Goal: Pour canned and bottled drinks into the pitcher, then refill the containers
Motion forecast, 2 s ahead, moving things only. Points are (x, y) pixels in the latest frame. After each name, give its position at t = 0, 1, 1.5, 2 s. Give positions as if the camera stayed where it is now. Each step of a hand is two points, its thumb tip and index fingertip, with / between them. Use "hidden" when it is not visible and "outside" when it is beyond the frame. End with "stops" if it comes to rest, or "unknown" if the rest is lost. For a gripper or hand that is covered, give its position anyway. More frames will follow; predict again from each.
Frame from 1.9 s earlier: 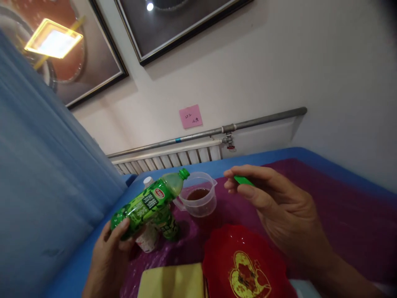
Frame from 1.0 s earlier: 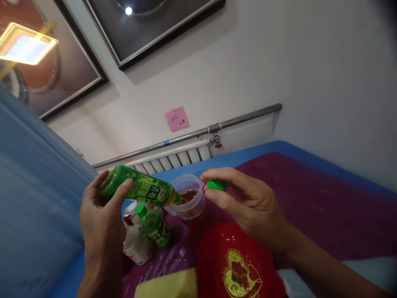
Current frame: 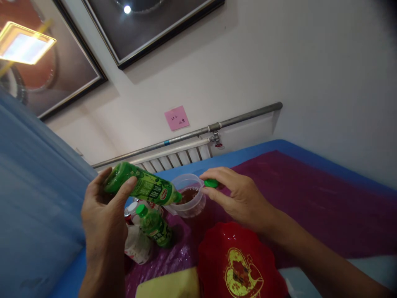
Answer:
tall green tea bottle: (143, 186) (148, 227) (164, 247) (184, 272)
green bottle cap: (211, 183) (200, 185) (189, 202) (187, 217)
left hand: (133, 174)/(112, 166) (146, 246)/(136, 231) unknown
right hand: (205, 187)/(198, 181) (202, 189)/(195, 180) (194, 204)/(184, 195) (192, 220)/(180, 211)

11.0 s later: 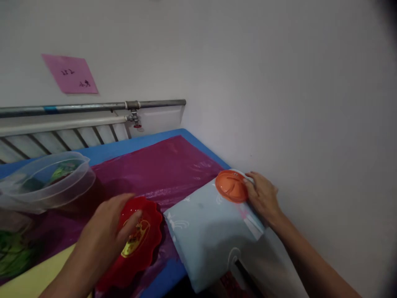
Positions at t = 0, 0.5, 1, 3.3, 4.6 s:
clear plastic pitcher: (59, 188) (59, 188) (59, 188) (74, 186) hidden
folded light blue cloth: (214, 228) (219, 230) (216, 228) (203, 207) (203, 207)
purple plastic sheet: (146, 174) (146, 174) (146, 174) (161, 181) (163, 177)
right hand: (247, 178)/(244, 174) (248, 187)/(246, 183) (248, 188)/(246, 183) (189, 144)/(189, 144) (187, 143)/(192, 142)

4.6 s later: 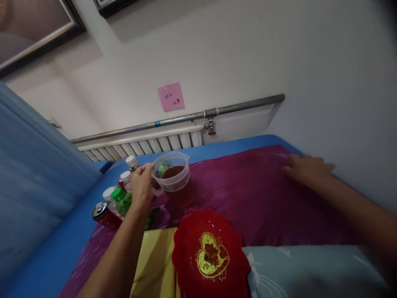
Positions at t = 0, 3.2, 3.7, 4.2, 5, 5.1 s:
folded light blue cloth: (313, 272) (313, 272) (313, 272) (313, 272) outside outside
purple plastic sheet: (233, 195) (219, 189) (215, 187) (215, 187) (221, 189) (221, 190)

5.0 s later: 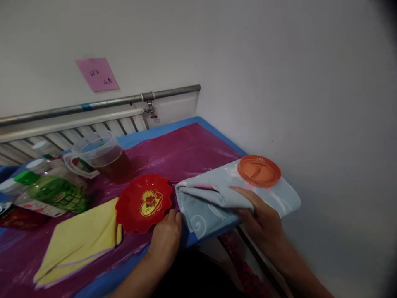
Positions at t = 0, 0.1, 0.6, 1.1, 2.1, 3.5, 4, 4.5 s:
folded light blue cloth: (234, 195) (234, 195) (233, 201) (233, 197) (236, 180) (219, 190) (209, 203) (216, 200)
round orange lid: (259, 171) (259, 171) (259, 171) (259, 171) (264, 167) (243, 166) (243, 169) (245, 171)
left hand: (173, 221)/(178, 222) (177, 220)/(179, 218) (172, 222)/(180, 222) (173, 221)/(179, 221) (179, 217)/(183, 217) (187, 217)/(190, 212) unknown
right hand: (237, 202)/(231, 188) (236, 200)/(230, 186) (221, 228)/(200, 212) (223, 215)/(207, 204) (234, 188)/(237, 172) (202, 201)/(191, 189) (260, 168)/(259, 157) (253, 166)/(249, 163)

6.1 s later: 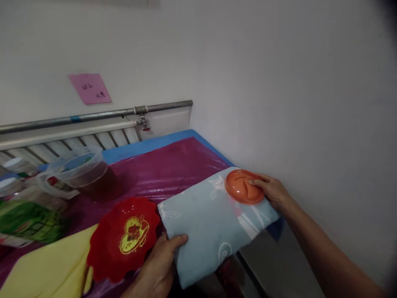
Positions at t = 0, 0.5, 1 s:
folded light blue cloth: (214, 222) (215, 217) (212, 214)
round orange lid: (245, 186) (240, 183) (235, 180)
left hand: (186, 232)/(183, 223) (183, 228)/(185, 226) (111, 287)/(127, 261)

